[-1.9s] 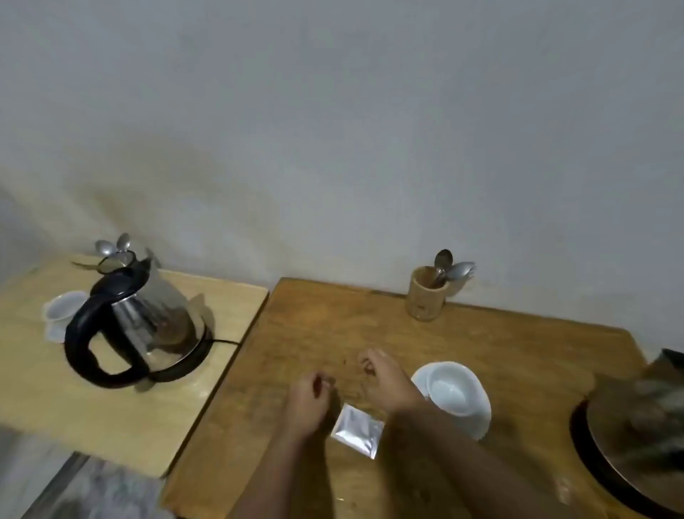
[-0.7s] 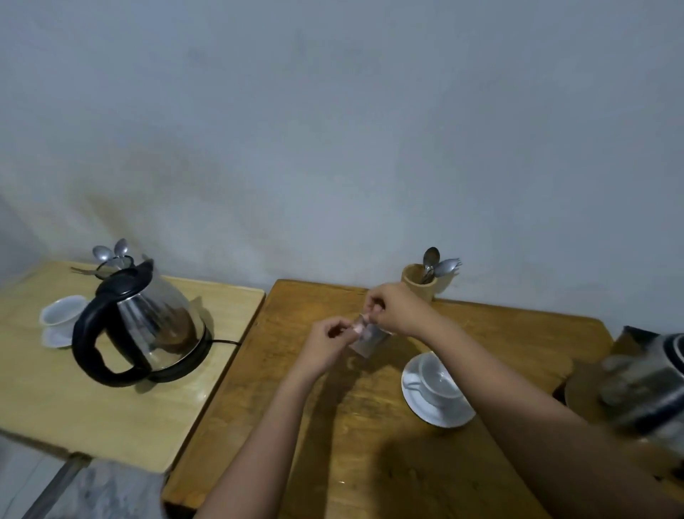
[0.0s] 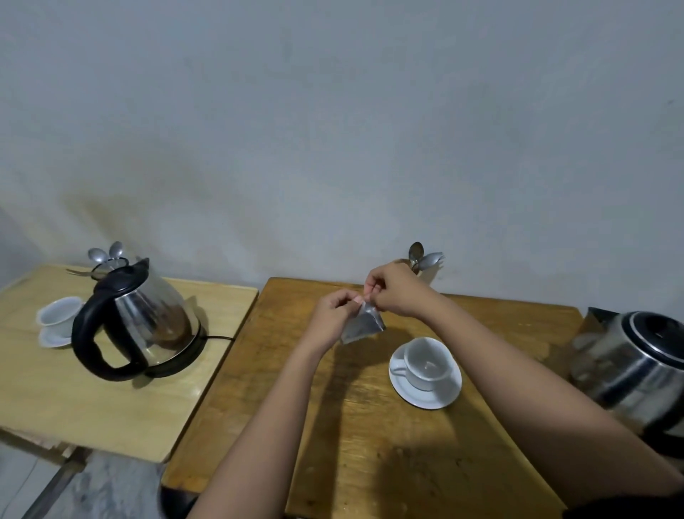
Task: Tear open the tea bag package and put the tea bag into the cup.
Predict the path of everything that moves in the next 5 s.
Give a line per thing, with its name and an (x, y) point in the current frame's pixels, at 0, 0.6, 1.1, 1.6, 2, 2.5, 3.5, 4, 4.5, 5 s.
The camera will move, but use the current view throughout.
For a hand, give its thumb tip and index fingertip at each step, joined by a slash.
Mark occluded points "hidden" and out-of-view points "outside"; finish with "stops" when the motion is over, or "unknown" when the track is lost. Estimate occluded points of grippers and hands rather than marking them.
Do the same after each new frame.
silver foil sachet: (362, 323) (351, 332) (341, 333) (338, 339) (314, 335) (281, 335) (366, 325) (438, 334) (451, 351) (435, 345)
narrow foil strip: hidden hidden hidden hidden (331, 328) (358, 367) (343, 421) hidden hidden hidden
left hand: (362, 299)/(368, 304) (349, 313)/(357, 318) (344, 313)/(348, 313) (342, 318)/(349, 318) (315, 316)/(320, 316) (276, 317)/(282, 316) (360, 315)/(363, 314) (426, 323)/(424, 321) (448, 348)/(449, 336) (425, 345)/(423, 347)
right hand: (373, 295)/(366, 301) (357, 313)/(355, 316) (352, 301)/(348, 308) (350, 313)/(345, 319) (342, 321)/(340, 328) (364, 347)/(358, 352) (367, 339)/(367, 336) (443, 341)/(444, 340) (463, 345)/(459, 344) (450, 342)/(442, 347)

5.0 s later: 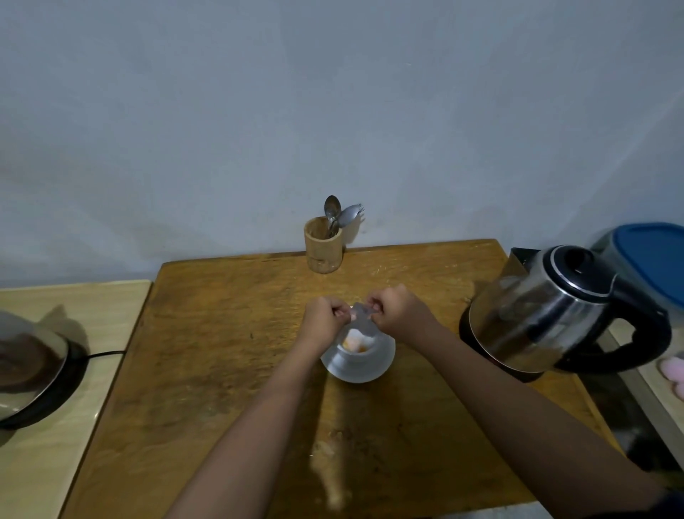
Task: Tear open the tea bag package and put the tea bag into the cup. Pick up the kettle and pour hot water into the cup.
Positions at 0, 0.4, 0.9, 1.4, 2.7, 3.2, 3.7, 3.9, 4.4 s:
silver foil sachet: (361, 319) (359, 321) (359, 321) (348, 314) (276, 423) stops
left hand: (352, 317)/(351, 318) (351, 315)/(351, 318) (349, 314)/(352, 315) (338, 304)/(343, 306) (257, 426)/(262, 419) (278, 372)/(278, 364) (326, 337)/(332, 342) stops
right hand: (377, 309)/(370, 317) (370, 312)/(365, 316) (372, 311)/(369, 317) (364, 302)/(363, 305) (288, 418)/(288, 404) (328, 352)/(323, 352) (681, 251)/(664, 247) outside/(662, 307) (662, 323)/(635, 326)

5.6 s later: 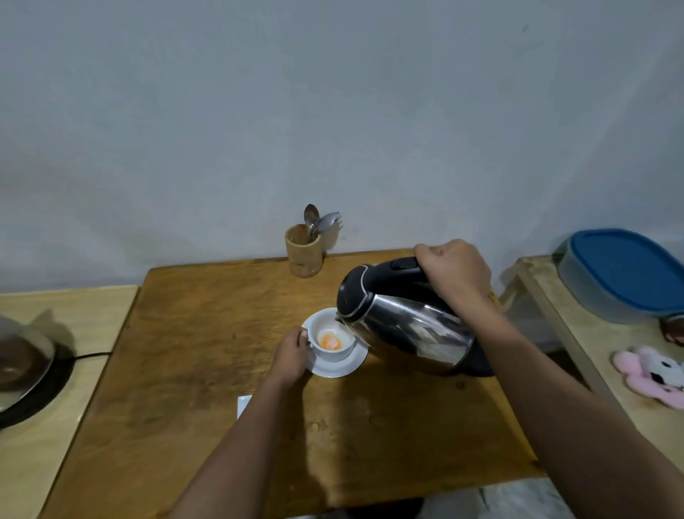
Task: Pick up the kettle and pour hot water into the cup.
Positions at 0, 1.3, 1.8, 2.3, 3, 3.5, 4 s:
steel electric kettle with black handle: (409, 323) (412, 314) stops
right hand: (422, 246)/(434, 273) (395, 240)/(415, 267) (391, 238)/(410, 265) (393, 234)/(411, 262) (397, 236)/(415, 265) (395, 237)/(413, 267) (394, 239)/(411, 268)

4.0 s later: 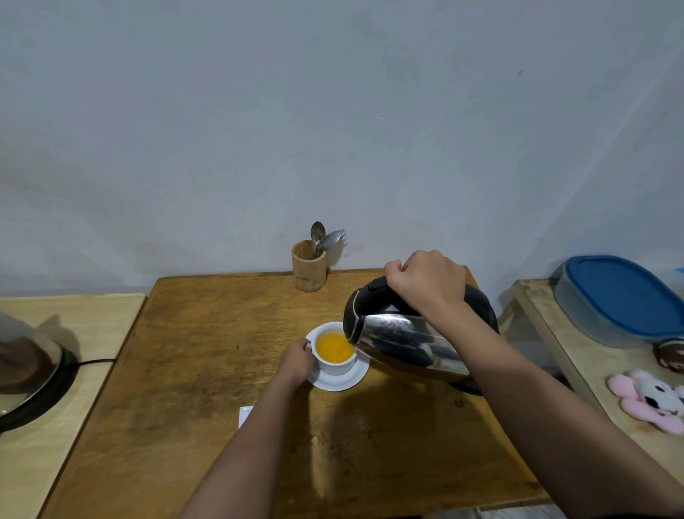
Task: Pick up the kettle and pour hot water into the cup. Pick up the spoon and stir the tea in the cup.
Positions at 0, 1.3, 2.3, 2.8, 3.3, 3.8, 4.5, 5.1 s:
steel electric kettle with black handle: (415, 329) (413, 328) (466, 294) (481, 309) (484, 316) (491, 329) (493, 328) (498, 326)
right hand: (398, 257)/(414, 285) (397, 255)/(412, 285) (557, 278)/(544, 286) (573, 292)/(557, 306) (579, 310)/(566, 318) (598, 340)/(594, 348) (608, 336)/(591, 339) (543, 262)/(536, 250)

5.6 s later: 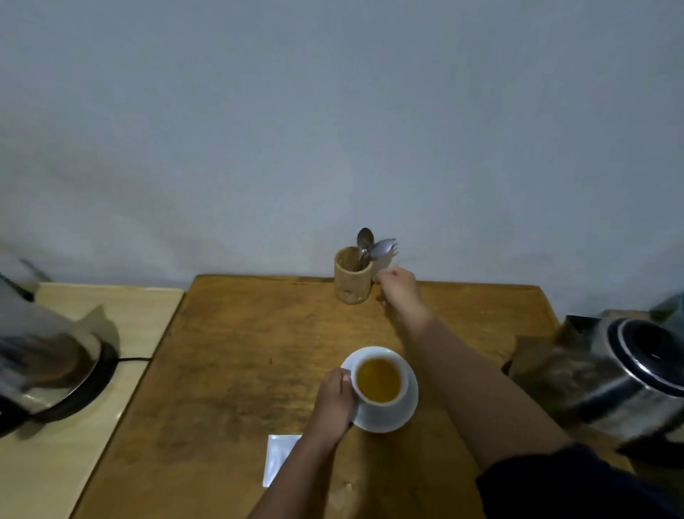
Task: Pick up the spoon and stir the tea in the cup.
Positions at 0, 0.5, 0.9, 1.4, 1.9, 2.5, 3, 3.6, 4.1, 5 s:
silver spoon: (370, 255) (369, 256) (374, 248) (404, 277) (404, 377) (395, 368) (394, 362) (387, 368) (370, 360) (373, 360)
right hand: (378, 278)/(374, 284) (365, 259)/(365, 263) (374, 246)/(370, 252) (379, 255)/(385, 258) (408, 383)/(404, 380) (401, 349)/(395, 352) (399, 339)/(397, 352) (379, 349)/(380, 359) (365, 349)/(364, 355) (367, 355)/(371, 360)

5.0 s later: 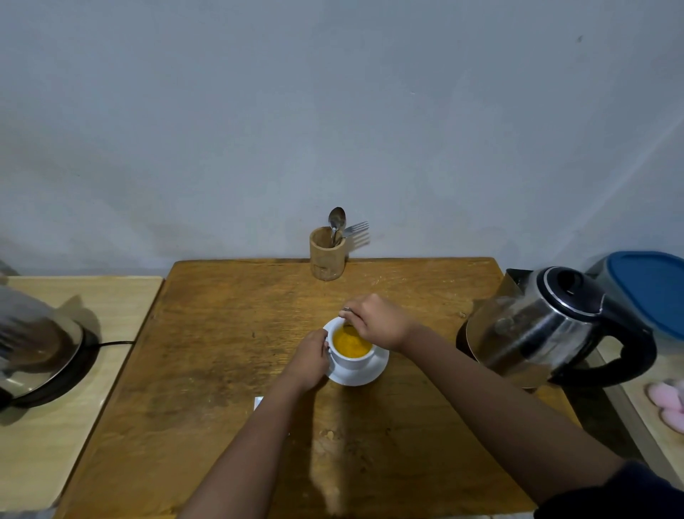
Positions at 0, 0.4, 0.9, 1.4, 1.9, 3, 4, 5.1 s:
silver spoon: (347, 319) (351, 338) (354, 331) (360, 324) (359, 340) (375, 308) (436, 357) (408, 372)
left hand: (327, 342)/(335, 347) (327, 340)/(335, 345) (326, 339)/(332, 339) (327, 339)/(332, 339) (327, 340)/(331, 342) (329, 346)/(333, 339) (327, 339)/(332, 337) (328, 340)/(333, 331)
right hand: (342, 312)/(346, 319) (346, 325)/(349, 334) (354, 321)/(353, 327) (361, 315)/(356, 318) (353, 334)/(355, 341) (376, 305)/(373, 307) (467, 371)/(462, 365) (407, 404)/(408, 399)

